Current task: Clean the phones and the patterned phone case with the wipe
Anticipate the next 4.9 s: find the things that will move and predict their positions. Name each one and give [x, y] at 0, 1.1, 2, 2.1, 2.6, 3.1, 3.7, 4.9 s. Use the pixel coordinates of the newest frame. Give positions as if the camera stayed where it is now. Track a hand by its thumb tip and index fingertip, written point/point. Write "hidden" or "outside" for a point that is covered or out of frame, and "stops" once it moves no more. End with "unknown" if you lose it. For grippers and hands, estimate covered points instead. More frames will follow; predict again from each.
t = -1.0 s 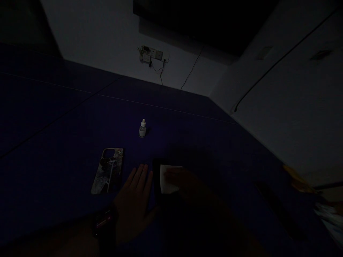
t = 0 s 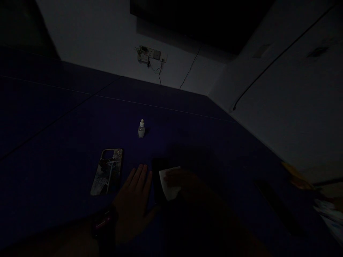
white cleaning wipe: [170, 183] [174, 163] [170, 168] [168, 163] [162, 164] [175, 160] [163, 169] [168, 174]
right hand: [180, 187]/[166, 183] [183, 168]/[172, 163] [176, 173]/[164, 169] [175, 171]/[163, 164] [168, 175]/[155, 166] [183, 162]/[173, 162] [168, 181]/[157, 169] [170, 190]/[162, 180]

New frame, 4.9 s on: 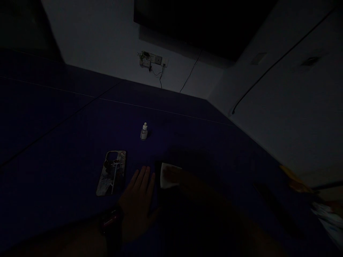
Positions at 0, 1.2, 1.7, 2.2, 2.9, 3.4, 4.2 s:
white cleaning wipe: [170, 176] [175, 191] [170, 166] [179, 206] [171, 164] [182, 209] [168, 165]
right hand: [172, 192]/[164, 182] [183, 204]/[169, 194] [175, 175]/[164, 166] [185, 222]/[176, 210] [177, 173]/[165, 165] [188, 227]/[179, 215] [172, 172]/[160, 166]

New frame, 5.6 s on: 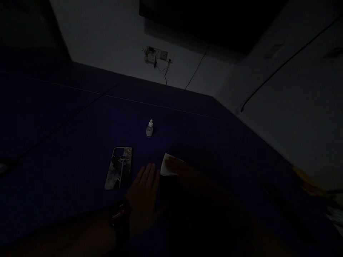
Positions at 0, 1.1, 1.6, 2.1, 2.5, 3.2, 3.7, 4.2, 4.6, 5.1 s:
white cleaning wipe: [170, 166] [169, 171] [168, 189] [167, 161] [170, 199] [170, 162] [181, 163] [170, 162] stops
left hand: [168, 204]/[162, 171] [168, 205]/[162, 174] [165, 205]/[161, 173] [168, 204]/[162, 173] [160, 203]/[160, 174] [168, 204]/[161, 173] stops
right hand: [177, 176]/[164, 166] [173, 184]/[160, 173] [171, 206]/[163, 195] [173, 174]/[161, 163] [174, 217]/[165, 204] [176, 173]/[162, 163] [188, 172]/[175, 161] [178, 171]/[164, 161] stops

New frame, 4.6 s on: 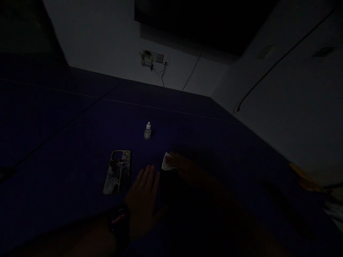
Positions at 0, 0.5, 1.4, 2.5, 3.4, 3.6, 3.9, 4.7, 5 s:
white cleaning wipe: [168, 162] [167, 162] [177, 167] [178, 165] [175, 177] [180, 176] [174, 177] [178, 179] [177, 179]
right hand: [175, 172]/[162, 163] [176, 172]/[162, 162] [184, 178]/[172, 166] [184, 177]/[171, 165] [184, 187]/[170, 178] [186, 185]/[173, 179] [182, 187]/[169, 180] [179, 197]/[175, 180] [173, 195]/[173, 174]

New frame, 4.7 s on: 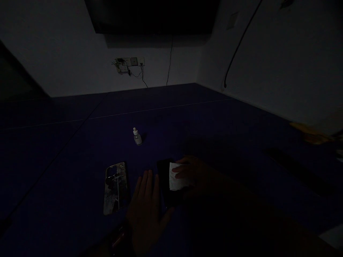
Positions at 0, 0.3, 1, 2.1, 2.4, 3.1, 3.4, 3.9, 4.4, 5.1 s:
white cleaning wipe: [179, 176] [178, 176] [181, 175] [182, 178] [180, 172] [166, 178] [170, 171] [165, 179] [173, 177] [173, 193]
right hand: [184, 194]/[175, 178] [178, 194]/[173, 173] [185, 179]/[174, 176] [186, 181]/[173, 180] [185, 178]/[172, 176] [176, 182]/[162, 180] [177, 176]/[165, 175] [176, 180]/[163, 179] [177, 180]/[166, 181] [180, 195]/[166, 195]

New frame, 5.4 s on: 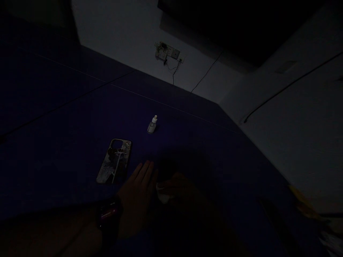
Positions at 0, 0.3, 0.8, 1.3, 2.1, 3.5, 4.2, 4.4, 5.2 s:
white cleaning wipe: [163, 193] [165, 186] [178, 187] [174, 191] [172, 191] [180, 190] [164, 200] [180, 194] [180, 203]
right hand: [172, 198]/[160, 191] [173, 193]/[161, 187] [183, 193]/[172, 187] [179, 198]/[169, 192] [177, 198]/[168, 190] [181, 196]/[172, 190] [170, 203]/[160, 197] [179, 201]/[171, 194] [179, 209]/[172, 202]

